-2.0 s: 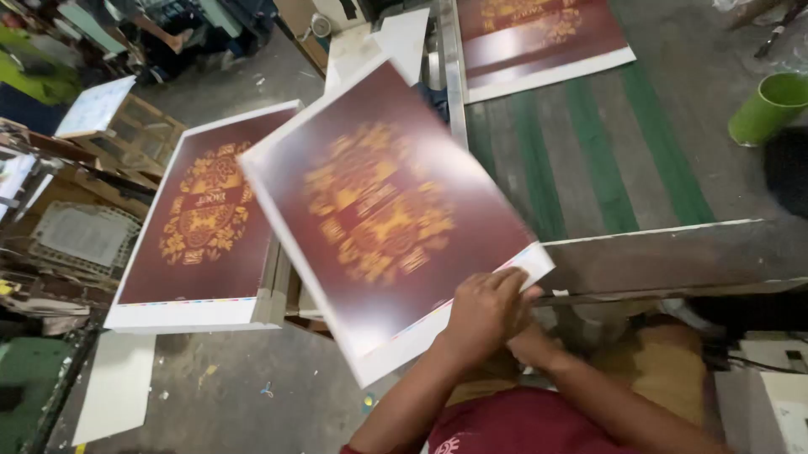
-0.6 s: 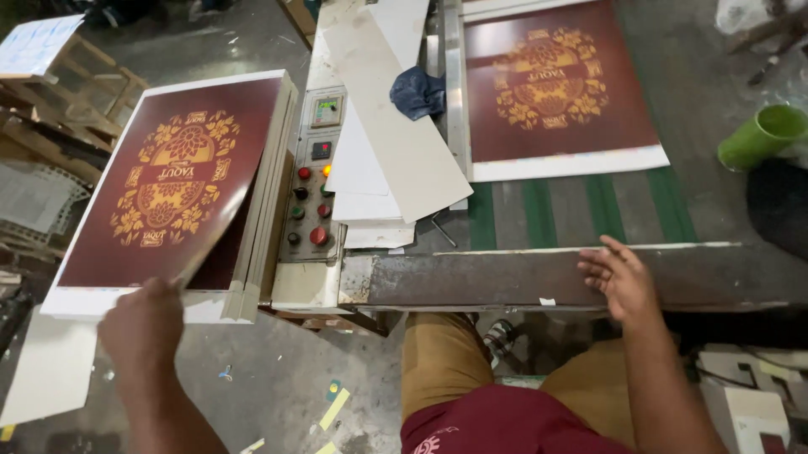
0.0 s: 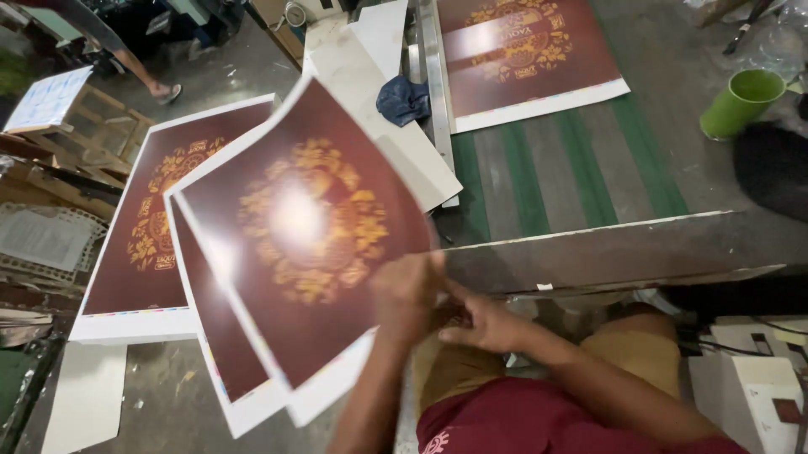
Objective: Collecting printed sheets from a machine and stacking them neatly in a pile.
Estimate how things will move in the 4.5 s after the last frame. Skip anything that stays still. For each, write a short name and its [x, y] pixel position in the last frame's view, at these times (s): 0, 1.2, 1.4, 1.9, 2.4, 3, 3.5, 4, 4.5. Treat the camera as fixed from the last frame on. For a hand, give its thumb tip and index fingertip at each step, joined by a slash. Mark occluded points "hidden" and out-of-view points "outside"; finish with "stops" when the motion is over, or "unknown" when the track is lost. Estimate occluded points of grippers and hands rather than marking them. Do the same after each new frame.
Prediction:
maroon and gold printed sheet: [311, 227] [544, 126] [537, 108] [519, 60] [519, 60] [519, 60] hidden hidden hidden
maroon and gold printed sheet: [230, 309] [266, 218] [260, 223] [367, 200] [452, 185] [503, 173] [513, 155] [506, 84] [506, 84]
maroon and gold printed sheet: [154, 208] [154, 208] [154, 208] [154, 208] [154, 208] [183, 189] [174, 202] [170, 206] [329, 220]
left hand: [443, 271]/[434, 272] [322, 300]/[321, 289] [317, 305]/[315, 288] [471, 298]/[472, 264] [316, 306]/[310, 267] [237, 307]/[221, 307] [225, 313]/[221, 332] [206, 306]/[208, 325] [485, 272]/[471, 284]
right hand: [442, 333]/[430, 284] [627, 201]/[629, 196] [624, 193]/[623, 189] [486, 288]/[475, 272] [609, 279]/[609, 267] [694, 300]/[700, 286] [652, 244]/[660, 231] [626, 230]/[638, 223] [469, 318]/[464, 293]

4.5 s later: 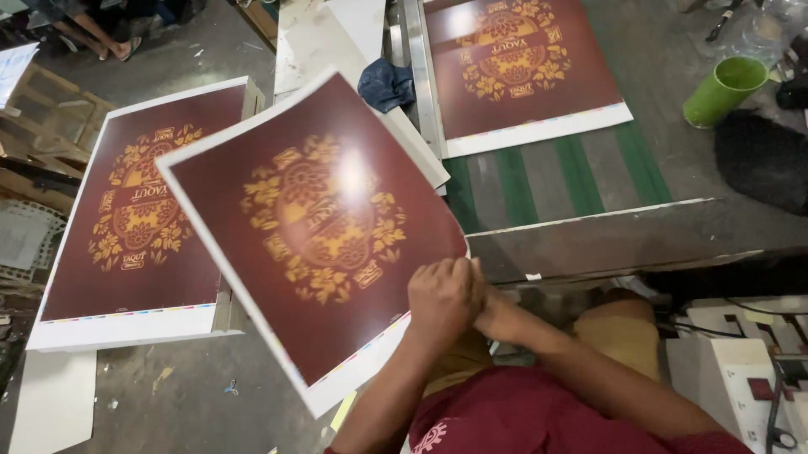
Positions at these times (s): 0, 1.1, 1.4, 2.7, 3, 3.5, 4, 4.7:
maroon and gold printed sheet: [322, 223] [550, 172] [537, 142] [507, 47] [507, 47] hidden hidden hidden
maroon and gold printed sheet: [141, 202] [158, 185] [153, 193] [472, 180] [542, 178] [554, 182] [528, 131] [507, 64]
maroon and gold printed sheet: hidden hidden hidden [152, 191] [152, 191] [168, 192] [194, 201] [372, 167]
left hand: [478, 266]/[463, 279] [206, 308]/[203, 331] [211, 307]/[205, 334] [280, 277]/[268, 264] [228, 305]/[174, 311] [214, 284]/[212, 308] [280, 269]/[274, 294] [501, 265]/[487, 272]
right hand: [457, 309]/[452, 284] [665, 277]/[671, 262] [638, 225]/[641, 216] [583, 281]/[580, 269] [650, 291]/[656, 275] [657, 298]/[660, 285] [611, 226]/[609, 221] [474, 310]/[469, 299]

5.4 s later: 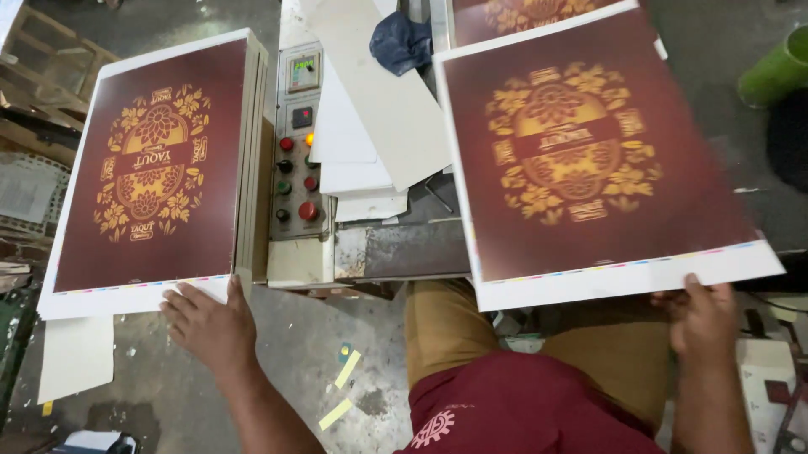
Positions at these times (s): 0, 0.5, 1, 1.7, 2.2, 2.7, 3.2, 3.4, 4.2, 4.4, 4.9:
maroon and gold printed sheet: [571, 145] [589, 156] [563, 107] [547, 14] [547, 14] [547, 14] hidden hidden hidden hidden hidden
maroon and gold printed sheet: [151, 164] [152, 174] [209, 184] [361, 177] [501, 155] [587, 159] [571, 144] [561, 122] [533, 29] stops
maroon and gold printed sheet: hidden hidden [120, 194] [120, 194] [120, 194] [126, 175] [182, 198] [196, 213] [337, 206] [377, 174] [541, 140]
left hand: [232, 280]/[177, 286] [201, 269]/[202, 298] [305, 250]/[296, 278] [521, 246]/[503, 257] [262, 251]/[259, 248] [227, 289]/[199, 285] [276, 263]/[270, 288] [316, 257]/[308, 280] [514, 249]/[499, 251] [535, 273]/[518, 245] [233, 271]/[212, 256]
right hand: [684, 275]/[686, 262] [709, 287]/[709, 283] [661, 221]/[656, 219] [482, 293]/[483, 268] [636, 255]/[635, 244] [715, 280]/[716, 265] [663, 266]/[670, 255] [644, 229]/[649, 217] [497, 295]/[492, 265] [529, 272]/[526, 283] [662, 256]/[663, 246]

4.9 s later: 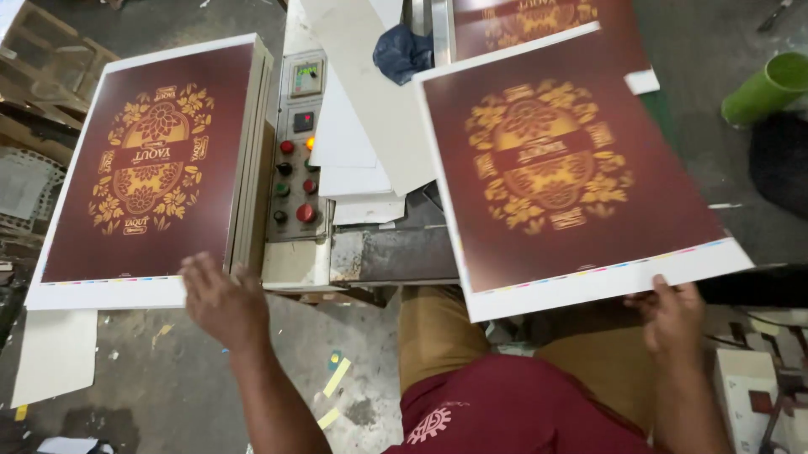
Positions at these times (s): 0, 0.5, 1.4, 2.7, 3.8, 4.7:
maroon and gold printed sheet: [547, 158] [582, 173] [550, 104] [550, 104] hidden hidden
maroon and gold printed sheet: [149, 160] [174, 159] [218, 282] [357, 166] [557, 136] [525, 47]
maroon and gold printed sheet: hidden hidden [120, 188] [120, 188] [151, 171] [145, 177]
left hand: [235, 273]/[215, 257] [219, 280]/[203, 274] [337, 270]/[338, 277] [531, 277]/[517, 245] [210, 283]/[206, 295] [203, 283]/[204, 301]
right hand: [656, 276]/[657, 266] [691, 306]/[690, 302] [628, 251]/[635, 236] [493, 282]/[494, 267] [656, 241]/[661, 227] [591, 122]/[590, 119]

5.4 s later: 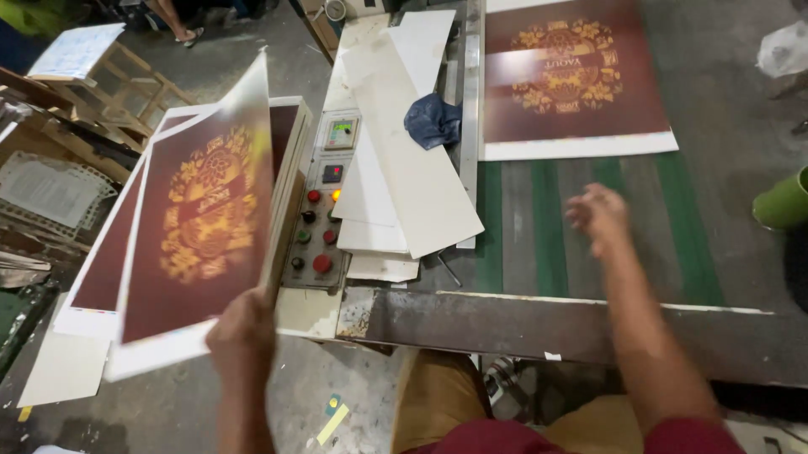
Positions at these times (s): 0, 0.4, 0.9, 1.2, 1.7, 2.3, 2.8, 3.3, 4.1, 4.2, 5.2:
maroon and gold printed sheet: [208, 208] [358, 211] [549, 216] [535, 209] [506, 143] [506, 143] [506, 143] hidden hidden hidden hidden
maroon and gold printed sheet: [111, 259] [111, 259] [111, 259] [111, 259] [170, 223] [390, 219] [595, 219] [578, 213] [561, 137] stops
maroon and gold printed sheet: hidden hidden hidden hidden hidden [183, 202] [183, 202] [183, 202] [183, 202] [173, 214] [498, 224]
bunch of white cardboard offcuts: [404, 170] [404, 170] [404, 170] [404, 170] [404, 170] [404, 170] [400, 167] [385, 178] [363, 198] stops
left hand: [262, 294]/[262, 300] [506, 294]/[505, 285] [242, 310]/[195, 304] [226, 328]/[200, 324] [196, 330]/[195, 350] [535, 345]/[512, 328] [451, 221]/[426, 198] [399, 243]/[382, 208] [225, 329]/[195, 330] [213, 327]/[200, 342] [377, 313]/[375, 307]
right hand: [588, 196]/[589, 187] [469, 329]/[472, 300] [674, 320]/[685, 303] [644, 295]/[650, 284] [627, 234]/[622, 232] [502, 331]/[505, 324] [711, 365]/[716, 353] [680, 341]/[684, 329] [651, 283]/[669, 273] [633, 307]/[645, 288] [603, 343]/[601, 329]

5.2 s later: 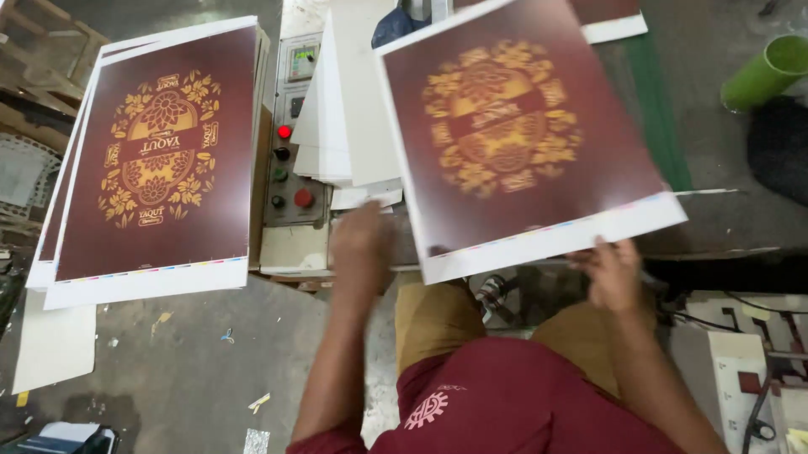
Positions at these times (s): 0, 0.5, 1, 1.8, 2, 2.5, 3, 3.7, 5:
maroon and gold printed sheet: [500, 122] [576, 122] [564, 76] outside outside outside hidden hidden hidden
maroon and gold printed sheet: [158, 151] [158, 151] [170, 150] [205, 146] [225, 145] [439, 94] [576, 122] [552, 59] hidden
maroon and gold printed sheet: hidden hidden hidden [87, 180] [87, 180] [87, 180] [87, 180] [167, 150] [549, 108]
left hand: [386, 226]/[385, 221] [250, 259]/[218, 260] [244, 267]/[234, 283] [297, 247]/[292, 271] [324, 245]/[318, 261] [535, 239]/[517, 208] [273, 252]/[223, 244] [237, 264]/[231, 280] [297, 250]/[242, 239]
right hand: [598, 237]/[595, 225] [660, 250]/[661, 239] [635, 178]/[632, 175] [559, 115]/[582, 89] [548, 137]/[569, 107] [526, 229]/[515, 239] [650, 243]/[650, 235] [619, 157]/[612, 160] [636, 249]/[636, 242]

